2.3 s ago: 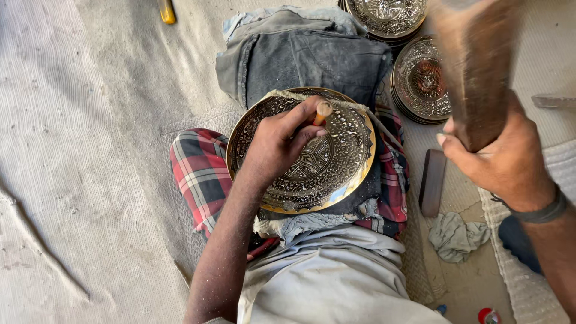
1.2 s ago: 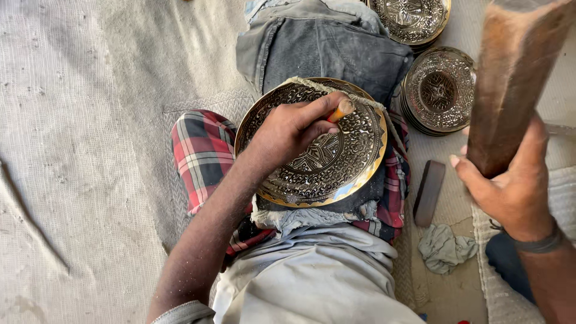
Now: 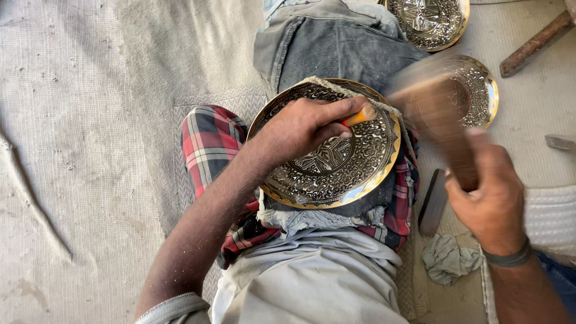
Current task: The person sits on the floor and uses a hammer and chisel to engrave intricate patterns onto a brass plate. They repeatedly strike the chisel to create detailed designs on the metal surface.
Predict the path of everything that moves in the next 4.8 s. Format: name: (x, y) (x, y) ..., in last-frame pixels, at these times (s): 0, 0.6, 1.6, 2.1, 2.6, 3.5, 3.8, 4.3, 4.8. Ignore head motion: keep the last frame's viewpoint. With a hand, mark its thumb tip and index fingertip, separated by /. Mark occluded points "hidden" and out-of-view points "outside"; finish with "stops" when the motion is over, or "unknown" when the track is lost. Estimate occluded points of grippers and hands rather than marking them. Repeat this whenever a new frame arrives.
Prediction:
wooden bar mallet: (447, 135) (460, 139) (427, 169) (441, 114) (427, 92) (508, 84) (432, 90) (447, 108) (458, 122)
chisel with orange and red handle: (353, 119) (351, 120) (328, 98) (332, 104) (336, 105) (341, 101) (341, 101) (338, 110) (339, 110)
left hand: (351, 138)/(366, 100) (348, 138)/(366, 103) (335, 115)/(325, 77) (337, 117)/(330, 81) (340, 117)/(335, 85) (342, 118)/(337, 89) (340, 118)/(337, 91) (338, 122)/(338, 86) (338, 124)/(340, 85)
right hand: (445, 175)/(491, 127) (440, 173)/(488, 128) (391, 200)/(414, 176) (445, 149)/(482, 98) (464, 121)/(472, 64) (461, 113)/(485, 77) (464, 132)/(476, 77) (479, 136)/(482, 76) (497, 155)/(497, 100)

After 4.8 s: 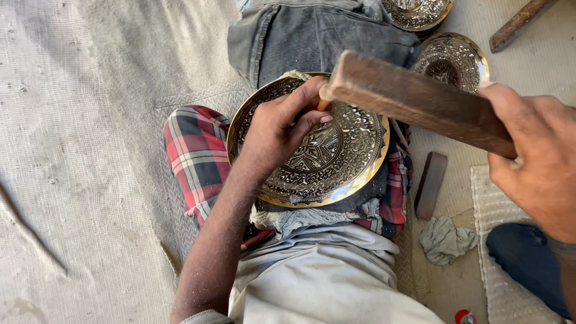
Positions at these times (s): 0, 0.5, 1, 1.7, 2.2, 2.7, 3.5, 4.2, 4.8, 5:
wooden bar mallet: (445, 110) (466, 108) (446, 109) (463, 105) (456, 106) (432, 115) (426, 122) (446, 124) (427, 96) (443, 96)
left hand: (323, 119)/(322, 78) (327, 119)/(326, 77) (327, 120)/(329, 76) (327, 121)/(329, 79) (327, 124)/(327, 83) (328, 126)/(330, 85) (325, 127)/(334, 87) (324, 123)/(328, 85) stops
right hand: (485, 142)/(484, 85) (481, 146)/(485, 91) (472, 146)/(480, 89) (449, 148)/(491, 94) (467, 150)/(495, 99) (477, 144)/(461, 107) (471, 147)/(463, 114) (435, 161)/(469, 112) (461, 130)/(466, 94) (453, 131)/(473, 83)

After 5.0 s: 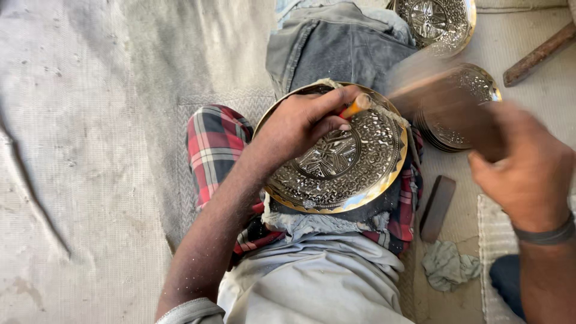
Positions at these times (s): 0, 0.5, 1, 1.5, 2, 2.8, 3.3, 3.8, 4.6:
wooden bar mallet: (464, 117) (461, 127) (435, 135) (467, 167) (503, 143) (437, 128) (512, 138) (438, 133) (522, 168)
chisel with orange and red handle: (351, 110) (347, 109) (349, 111) (341, 102) (345, 105) (349, 103) (349, 103) (346, 106) (365, 117)
left hand: (349, 131)/(358, 92) (347, 128)/(360, 90) (347, 125)/(362, 93) (340, 123)/(340, 79) (344, 122)/(354, 84) (343, 120)/(354, 83) (343, 119)/(356, 85) (341, 118)/(357, 84) (356, 132)/(376, 96)
right hand: (471, 151)/(494, 107) (457, 153)/(488, 111) (451, 165)/(469, 123) (406, 183)/(438, 162) (445, 155)/(483, 129) (448, 160)/(479, 125) (451, 147)/(470, 128) (442, 166)/(467, 136) (450, 178)/(493, 155)

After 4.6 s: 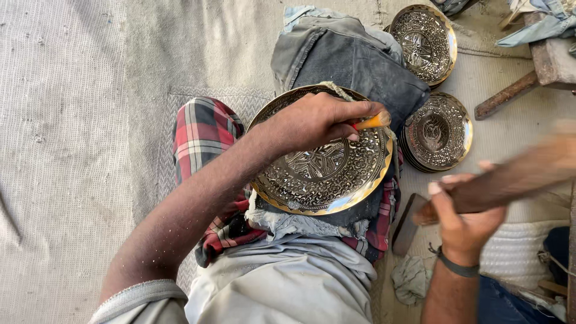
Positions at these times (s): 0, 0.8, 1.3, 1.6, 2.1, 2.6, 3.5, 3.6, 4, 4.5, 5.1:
wooden bar mallet: (500, 184) (440, 154) (444, 146) (433, 148) (445, 144) (494, 141) (453, 168) (427, 176) (486, 202) (446, 180) (446, 148)
chisel with orange and red handle: (367, 123) (360, 122) (361, 123) (356, 125) (352, 127) (352, 125) (358, 120) (364, 130) (374, 133) (375, 138) (340, 118)
left hand: (357, 138)/(380, 105) (355, 142)/(367, 105) (355, 143)/(367, 107) (357, 142)/(369, 108) (352, 141)/(363, 109) (350, 143)/(362, 112) (357, 139)/(367, 106) (358, 143)/(374, 114) (363, 141)/(390, 122) (362, 145)/(388, 130) (345, 133)/(343, 101)
right hand: (436, 189)/(475, 171) (445, 180)/(469, 150) (444, 174)/(467, 146) (447, 174)/(467, 150) (447, 169)/(476, 140) (444, 175)/(470, 146) (414, 189)/(440, 165) (406, 197)/(431, 172) (429, 195)/(465, 179) (413, 199)/(439, 179) (466, 168)/(479, 124)

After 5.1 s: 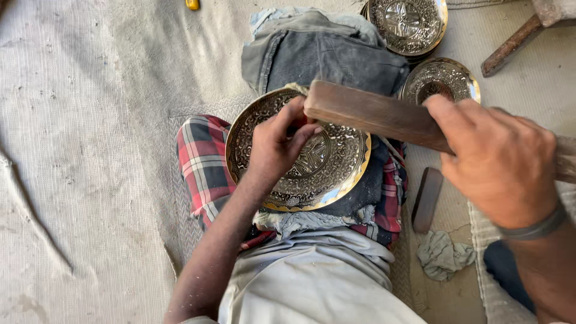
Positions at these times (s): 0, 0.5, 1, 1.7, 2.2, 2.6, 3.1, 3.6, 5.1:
wooden bar mallet: (419, 126) (406, 155) (403, 180) (377, 99) (416, 124) (411, 126) (385, 106) (424, 114) (400, 132)
chisel with orange and red handle: (309, 118) (323, 123) (278, 127) (292, 124) (292, 120) (293, 118) (294, 114) (314, 119) (316, 120)
left hand: (317, 131)/(307, 101) (323, 136)/(325, 110) (291, 141)/(273, 117) (300, 133)/(283, 118) (302, 132)/(284, 118) (302, 131)/(288, 116) (304, 128)/(285, 106) (316, 131)/(314, 103) (316, 134)/(316, 105)
right hand: (446, 143)/(443, 96) (406, 189)/(424, 159) (395, 206)/(414, 185) (383, 134)/(390, 68) (424, 123)/(390, 90) (415, 129)/(388, 89) (397, 140)/(409, 73) (410, 151)/(436, 97) (419, 162)/(430, 117)

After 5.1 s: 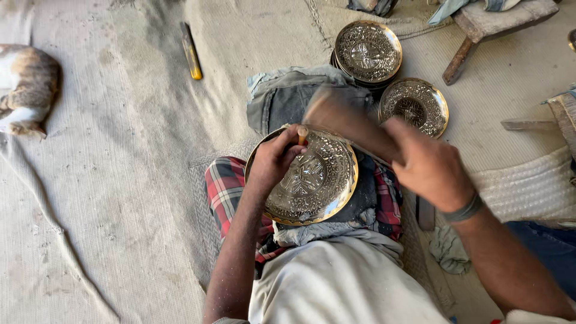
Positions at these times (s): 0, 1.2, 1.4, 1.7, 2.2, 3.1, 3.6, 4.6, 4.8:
wooden bar mallet: (371, 137) (391, 151) (384, 153) (387, 149) (364, 145) (372, 127) (328, 134) (339, 137) (338, 128)
chisel with orange and red handle: (302, 139) (312, 142) (313, 142) (309, 143) (272, 147) (275, 152) (277, 154) (280, 152) (281, 151)
left hand: (305, 150)/(300, 127) (312, 154)/(319, 130) (312, 155)/(319, 130) (311, 154)/(317, 129) (282, 154)/(266, 141) (279, 160)/(269, 151) (283, 159)/(272, 154) (288, 158)/(278, 148) (291, 158)/(280, 148)
right hand: (392, 158)/(390, 120) (390, 176)/(404, 140) (390, 179)/(403, 142) (395, 175)/(405, 140) (377, 172)/(377, 132) (351, 130)/(320, 109) (344, 149)/(316, 111) (358, 143)/(333, 110) (364, 151)/(343, 106)

